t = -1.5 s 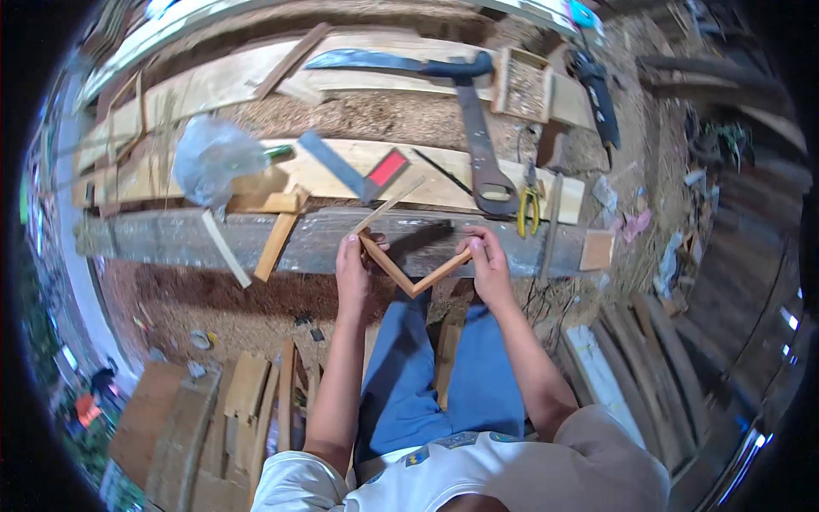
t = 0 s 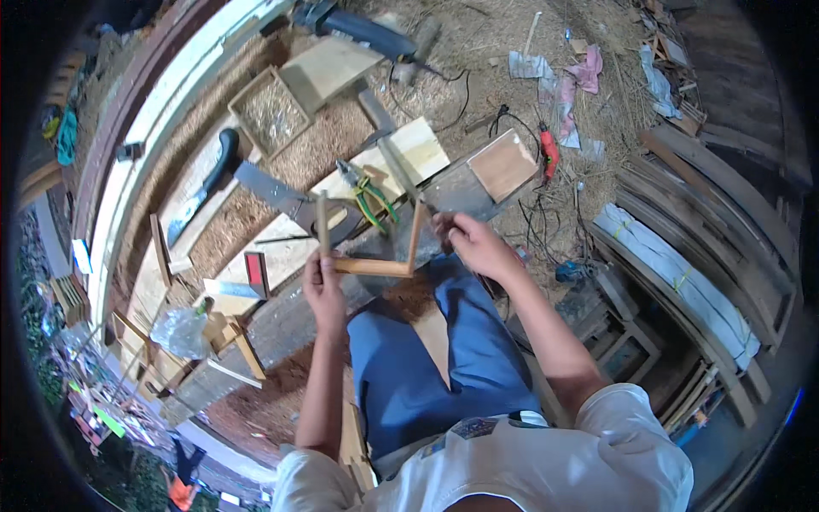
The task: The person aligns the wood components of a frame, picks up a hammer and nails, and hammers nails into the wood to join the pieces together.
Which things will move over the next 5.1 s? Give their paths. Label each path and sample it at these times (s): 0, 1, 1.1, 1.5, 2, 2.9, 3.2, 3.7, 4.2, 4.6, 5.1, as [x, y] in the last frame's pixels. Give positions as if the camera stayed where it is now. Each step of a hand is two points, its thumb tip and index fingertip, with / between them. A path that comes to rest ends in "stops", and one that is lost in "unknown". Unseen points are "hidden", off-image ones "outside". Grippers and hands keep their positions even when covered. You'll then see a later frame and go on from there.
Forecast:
three-sided wooden frame: [371, 266] [219, 352] [217, 351] [234, 336] [293, 315] [415, 288] [423, 268] [446, 243] [484, 234] [473, 182] [489, 197]
square wooden block: [503, 165] [503, 165] [503, 165] [503, 165] [503, 165] [517, 238] [494, 201] [495, 192] stops
left hand: [325, 255]/[329, 246] [194, 348]/[200, 338] [196, 347]/[200, 337] [209, 328]/[213, 320] [258, 285]/[263, 278] [368, 247]/[367, 234] [374, 224]/[375, 212] [404, 213]/[399, 203] [424, 221]/[428, 198] [419, 174]/[419, 153] [307, 251]/[297, 230]
right hand: [450, 230]/[438, 220] [190, 260]/[186, 256] [186, 254]/[183, 251] [229, 256]/[230, 259] [423, 236]/[433, 219] [492, 254]/[540, 226] [472, 230]/[510, 182] [518, 227]/[538, 202] [501, 253]/[509, 236] [496, 210]/[508, 192] [497, 225]/[530, 216]

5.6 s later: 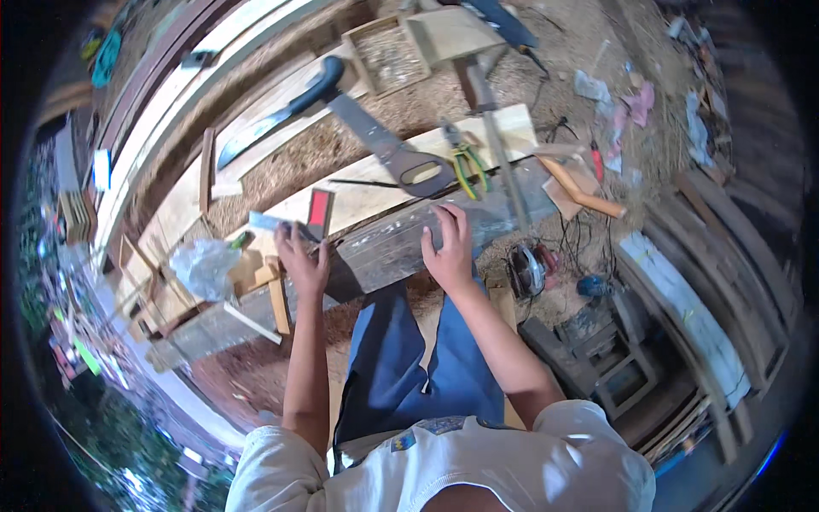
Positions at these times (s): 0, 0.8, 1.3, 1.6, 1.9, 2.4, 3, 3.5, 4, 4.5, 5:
left hand: [321, 238]/[294, 219] [325, 234]/[296, 218] [324, 234]/[299, 218] [323, 236]/[299, 218] [322, 237]/[298, 218] [314, 238]/[296, 218] [311, 237]/[295, 218] [314, 237]/[296, 218] [350, 145]/[346, 132] [383, 63]/[381, 58] [390, 60]/[387, 52]
right hand: [429, 227]/[435, 204] [366, 223]/[361, 197] [365, 222]/[363, 198] [365, 224]/[362, 200] [365, 224]/[360, 200] [360, 221]/[358, 200] [462, 168]/[471, 149] [497, 162]/[508, 152] [500, 150]/[509, 137] [497, 155]/[504, 141] [497, 156]/[505, 140]

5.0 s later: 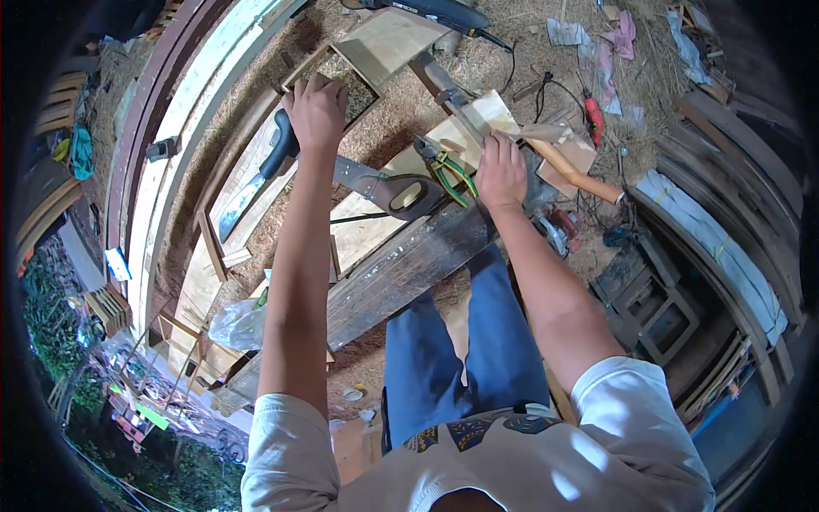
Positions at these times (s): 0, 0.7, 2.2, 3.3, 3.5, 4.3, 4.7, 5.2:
wooden-handled hammer: [470, 125] [470, 125] [470, 125] [470, 125] [470, 125] [460, 127] [468, 130] [576, 273]
left hand: [343, 87]/[339, 80] [326, 84]/[326, 73] [338, 83]/[339, 74] [319, 82]/[324, 82] [320, 88]/[322, 74] [316, 109]/[320, 102] [326, 148]/[320, 133] [472, 118]/[463, 98]
right hand: [484, 151]/[488, 133] [483, 150]/[487, 137] [482, 148]/[487, 135] [479, 149]/[485, 136] [483, 149]/[489, 139] [474, 147]/[481, 138] [474, 152]/[481, 147] [568, 293]/[567, 283]

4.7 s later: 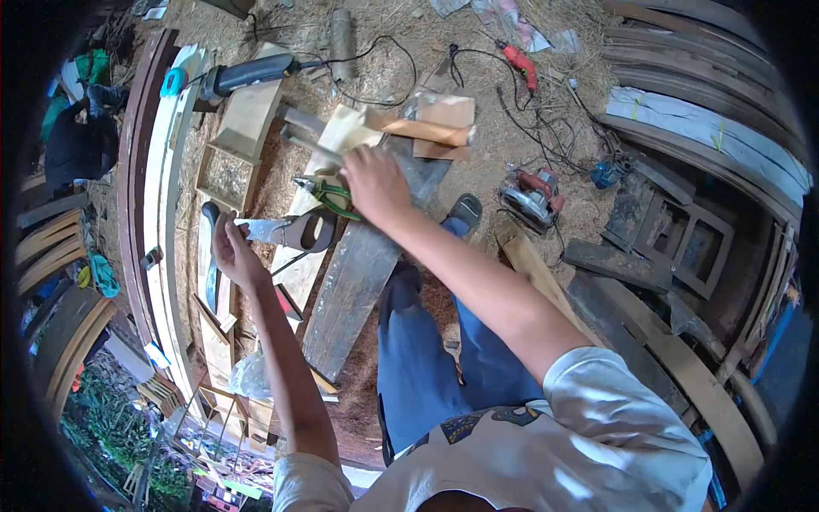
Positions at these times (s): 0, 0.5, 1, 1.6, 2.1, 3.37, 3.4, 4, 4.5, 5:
three-sided wooden frame: [420, 131] [421, 123] [415, 125] [427, 134] [429, 148] [433, 152] [432, 151] [448, 157] [442, 157] [437, 160]
wooden-handled hammer: [322, 152] [506, 238] [530, 153] [492, 118] [502, 118] [506, 140] [505, 139] [517, 142] [511, 142] [521, 155]
left hand: [229, 220]/[225, 209] [323, 141]/[312, 127] [365, 122]/[358, 113] [389, 134]/[387, 119] [394, 147]/[389, 139] [396, 144]/[388, 142] [396, 143]/[387, 141] [408, 156]/[401, 155] [402, 156]/[393, 151] [389, 156]/[388, 116]
right hand: [341, 167]/[350, 158] [513, 264]/[515, 252] [517, 178]/[527, 172] [467, 135]/[493, 123] [472, 135]/[497, 134] [475, 147]/[496, 149] [474, 146]/[495, 149] [490, 152]/[509, 154] [484, 153]/[503, 149] [490, 156]/[501, 160]

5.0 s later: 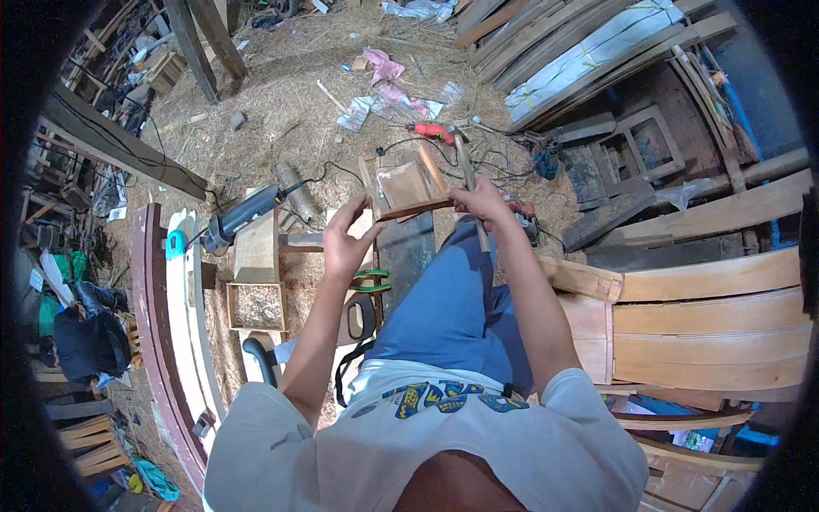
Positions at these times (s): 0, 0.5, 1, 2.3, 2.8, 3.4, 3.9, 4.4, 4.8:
three-sided wooden frame: [415, 210] [411, 197] [403, 189] [428, 157] [432, 158] [432, 180] [427, 190] [406, 198] [403, 208]
wooden-handled hammer: [466, 170] [458, 172] [460, 181] [469, 97] [489, 104] [486, 132] [458, 131] [426, 143] [416, 151]
small metal nail: hidden hidden hidden [432, 142] [448, 141] hidden hidden [415, 188] [410, 200]
left hand: [381, 221]/[364, 192] [372, 204]/[354, 169] [346, 168]/[336, 132] [428, 173]/[422, 121] [427, 171]/[408, 122] [401, 176]/[401, 159] [405, 185]/[404, 170] [404, 201]/[397, 186] [410, 204]/[402, 188]
right hand: [448, 186]/[456, 186] [443, 192]/[452, 194] [440, 200]/[442, 193] [434, 142]/[448, 123] [458, 141]/[470, 124] [467, 166]/[483, 158] [446, 166]/[463, 154] [421, 185]/[435, 170] [418, 192]/[429, 172]

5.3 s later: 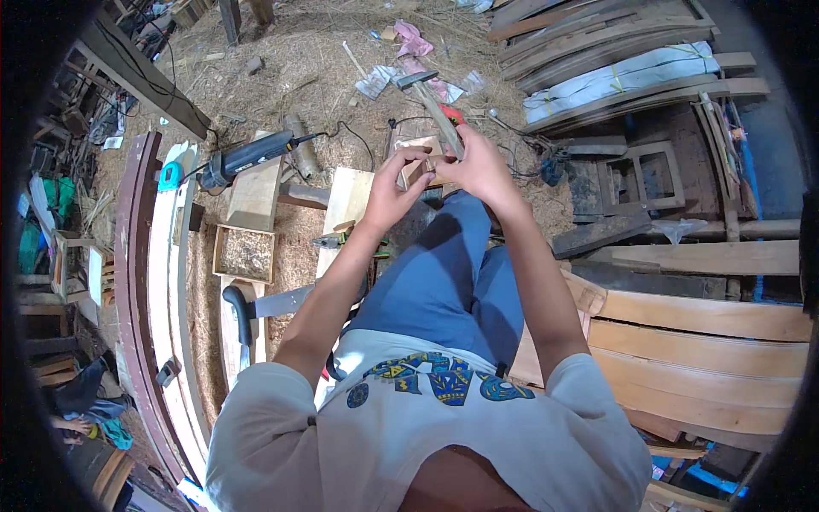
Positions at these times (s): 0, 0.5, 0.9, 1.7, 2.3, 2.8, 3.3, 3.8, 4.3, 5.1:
three-sided wooden frame: [420, 170] [420, 173] [421, 173] [442, 167] stops
wooden-handled hammer: [440, 120] [439, 120] [436, 119] [462, 131] [481, 183] [459, 197] [453, 201] [460, 192] stops
right hand: [436, 161]/[451, 141] [437, 162]/[447, 133] [435, 158]/[449, 140] [464, 169]/[469, 162] [486, 239]/[483, 227] [478, 248]/[471, 263] [475, 242]/[471, 258] [475, 240]/[470, 257] stops

